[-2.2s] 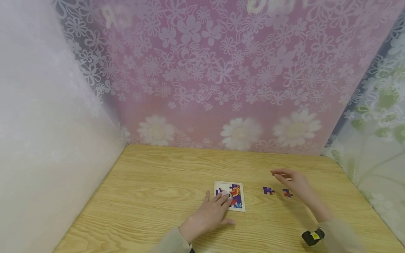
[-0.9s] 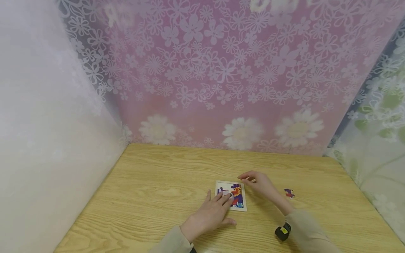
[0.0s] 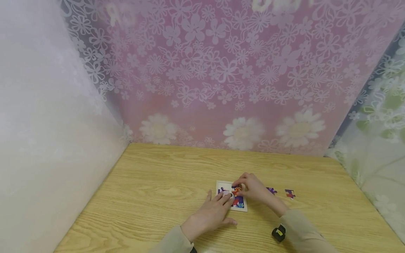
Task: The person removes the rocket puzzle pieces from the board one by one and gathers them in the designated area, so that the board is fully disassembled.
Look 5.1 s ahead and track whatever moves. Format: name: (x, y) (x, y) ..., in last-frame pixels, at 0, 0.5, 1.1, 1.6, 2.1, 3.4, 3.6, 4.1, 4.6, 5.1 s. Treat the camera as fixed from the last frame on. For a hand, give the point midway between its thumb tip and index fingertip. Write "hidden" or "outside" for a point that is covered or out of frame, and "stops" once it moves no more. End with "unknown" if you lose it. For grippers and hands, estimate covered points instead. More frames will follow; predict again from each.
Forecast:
purple puzzle piece with orange and yellow tip: (237, 188) (237, 187) (237, 187) (238, 184) (242, 177) (272, 178) (279, 178) (296, 182) (309, 187) (310, 194)
right hand: (238, 189) (238, 189) (241, 184) (242, 181) (245, 174) (277, 175) (283, 175) (301, 179) (314, 183) (312, 190)

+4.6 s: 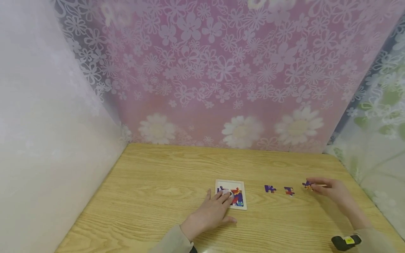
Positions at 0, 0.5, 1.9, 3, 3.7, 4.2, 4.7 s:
right hand: (313, 181) (311, 187) (307, 178) (272, 169) (244, 172) (231, 181) (227, 187)

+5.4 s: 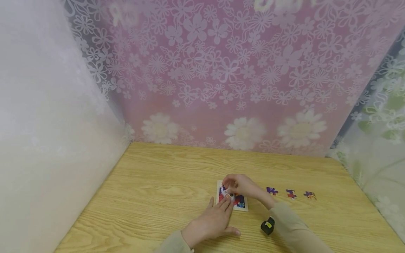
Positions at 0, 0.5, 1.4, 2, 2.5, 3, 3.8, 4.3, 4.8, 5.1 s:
purple, white and red puzzle piece: (223, 191) (223, 190) (237, 180) (258, 182) (270, 189) (275, 201) (273, 204) stops
right hand: (229, 187) (227, 184) (241, 173) (260, 175) (273, 183) (277, 195) (275, 202) (277, 190) (270, 179) (261, 177)

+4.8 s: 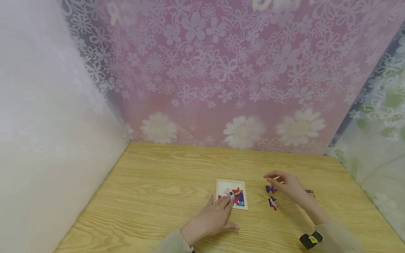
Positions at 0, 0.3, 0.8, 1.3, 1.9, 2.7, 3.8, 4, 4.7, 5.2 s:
white puzzle piece with dark rocket window: (230, 193) (230, 193) (230, 193) (230, 193) (230, 193) (230, 193) (240, 179) (244, 179) (267, 178) (282, 179)
right hand: (269, 178) (261, 176) (246, 179) (239, 187) (239, 191) (235, 190) (246, 175) (250, 175) (273, 174) (288, 175)

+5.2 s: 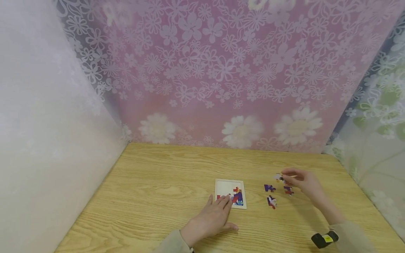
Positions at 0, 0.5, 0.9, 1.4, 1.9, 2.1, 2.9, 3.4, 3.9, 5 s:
white puzzle piece with dark rocket window: (280, 178) (288, 180) (291, 183) (290, 193) (291, 202) (292, 202) stops
right hand: (286, 174) (295, 176) (298, 179) (297, 189) (297, 200) (297, 201) (299, 188) (292, 180) (275, 178) (248, 184)

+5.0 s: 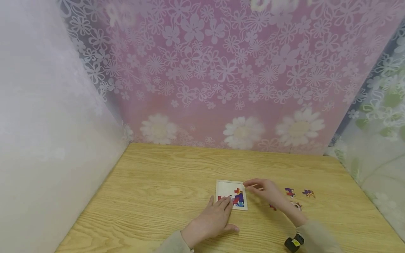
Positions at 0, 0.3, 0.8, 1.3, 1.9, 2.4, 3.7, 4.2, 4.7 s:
orange, red and purple puzzle piece: (239, 194) (239, 194) (239, 194) (239, 194) (239, 193) (239, 193) (250, 183) (260, 181) (274, 179)
right hand: (250, 185) (246, 188) (244, 192) (243, 193) (243, 192) (242, 187) (254, 177) (265, 175) (281, 174)

